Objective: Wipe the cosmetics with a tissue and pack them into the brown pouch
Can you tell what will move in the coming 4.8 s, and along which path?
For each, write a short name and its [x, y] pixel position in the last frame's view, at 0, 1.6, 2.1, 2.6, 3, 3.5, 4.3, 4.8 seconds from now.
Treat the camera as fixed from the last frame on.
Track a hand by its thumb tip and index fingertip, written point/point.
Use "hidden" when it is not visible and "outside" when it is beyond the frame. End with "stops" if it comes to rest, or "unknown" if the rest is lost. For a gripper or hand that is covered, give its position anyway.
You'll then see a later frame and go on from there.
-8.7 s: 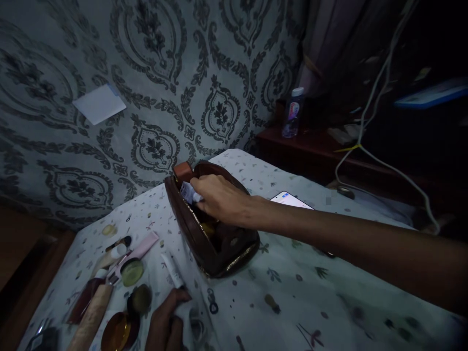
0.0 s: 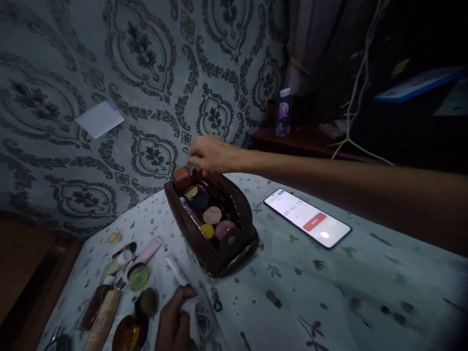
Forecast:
brown leather pouch: [211, 224] [228, 208] [218, 216] [202, 228] stops
white tissue: [193, 314] [198, 323] outside outside outside outside outside outside
left hand: [184, 310]/[191, 295] [185, 323]/[199, 303] outside outside outside outside outside/[173, 344] outside
right hand: [188, 161]/[194, 169] [226, 206]/[218, 201] unknown

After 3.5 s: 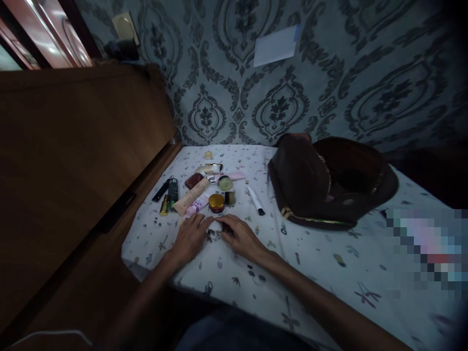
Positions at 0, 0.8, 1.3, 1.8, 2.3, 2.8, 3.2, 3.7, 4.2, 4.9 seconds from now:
white tissue: [214, 229] [252, 236] [223, 203] [179, 178] [197, 177] [212, 185] [228, 195] [258, 211] [253, 219] [285, 226]
dark red bottle with white cap: [194, 180] [194, 180] [194, 180] [194, 180] [194, 182] [198, 179] [196, 171] [259, 224] [269, 227] [266, 226]
slim gold tube with silver cap: [240, 221] [240, 221] [240, 221] [240, 221] [240, 221] [240, 221] [233, 219] hidden hidden [239, 211]
white tube with black cap: [255, 200] [255, 200] [250, 198] [244, 200] [247, 200] [241, 200] [241, 206] hidden hidden [246, 190]
left hand: [202, 230]/[212, 219] [241, 232]/[252, 224] [211, 209]/[224, 197] [173, 176]/[178, 167] [200, 180]/[195, 179] [200, 185]/[198, 179] [202, 175]/[196, 173] [257, 230]/[261, 205] [251, 222]/[250, 228] [270, 230]/[279, 213]
right hand: [220, 232]/[213, 221] [256, 204]/[250, 204] [256, 209]/[249, 202] [253, 208]/[246, 206] [252, 209]/[246, 206] [236, 231]/[234, 212] [235, 222]/[236, 207] [271, 213]/[265, 212] [289, 210]/[279, 213] [271, 223]/[270, 221]

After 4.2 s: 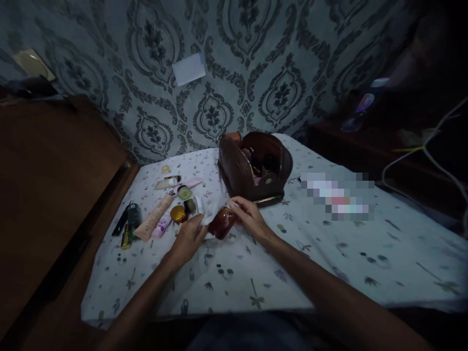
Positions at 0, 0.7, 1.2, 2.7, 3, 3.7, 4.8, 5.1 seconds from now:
white tissue: [207, 220] [232, 217] [210, 238] [201, 243] [207, 234] [221, 212] [217, 222] [210, 228]
left hand: [206, 224]/[206, 230] [222, 225]/[226, 207] [197, 243]/[207, 226] [209, 232]/[209, 216] unknown
right hand: [227, 203]/[225, 207] [220, 218]/[222, 216] [220, 209]/[220, 215] [225, 209]/[220, 203] [223, 210]/[224, 211] [221, 210]/[226, 211] [221, 209]/[228, 211] [218, 215]/[217, 209]

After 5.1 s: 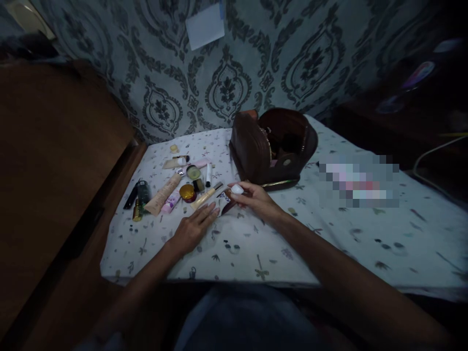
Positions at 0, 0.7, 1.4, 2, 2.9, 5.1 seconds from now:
white tissue: [220, 207] [245, 201] [216, 211] [214, 211] hidden hidden
dark red bottle with white cap: [232, 200] [230, 202] [228, 204] [245, 175] [291, 134] hidden
left hand: [205, 221]/[220, 210] [228, 212]/[243, 201] [220, 222]/[218, 193] [227, 179]/[237, 181] [280, 186]/[287, 168] [272, 185]/[282, 180]
right hand: [231, 194]/[229, 188] [229, 210]/[228, 197] [229, 203]/[226, 189] [267, 159]/[261, 158] [290, 133]/[296, 132] [285, 141]/[282, 142]

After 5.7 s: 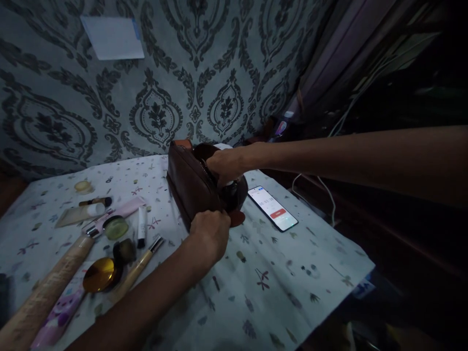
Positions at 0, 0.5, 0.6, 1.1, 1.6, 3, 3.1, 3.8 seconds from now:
brown leather pouch: [205, 187] [201, 188] [200, 187] [200, 187] [199, 185] [232, 177] [233, 176] [233, 183]
left hand: [218, 233]/[221, 224] [220, 239]/[221, 234] [218, 237]/[220, 235] [213, 233]/[218, 237] [215, 234]/[218, 232] [210, 248]/[213, 242] [210, 248]/[213, 246] [211, 255]/[211, 253]
right hand: [223, 184]/[227, 187] [220, 185]/[224, 188] [222, 185]/[226, 187] [232, 188]/[233, 186] [233, 195]/[229, 185] [250, 221]/[234, 209] [249, 223]/[235, 208] [242, 226]/[230, 210]

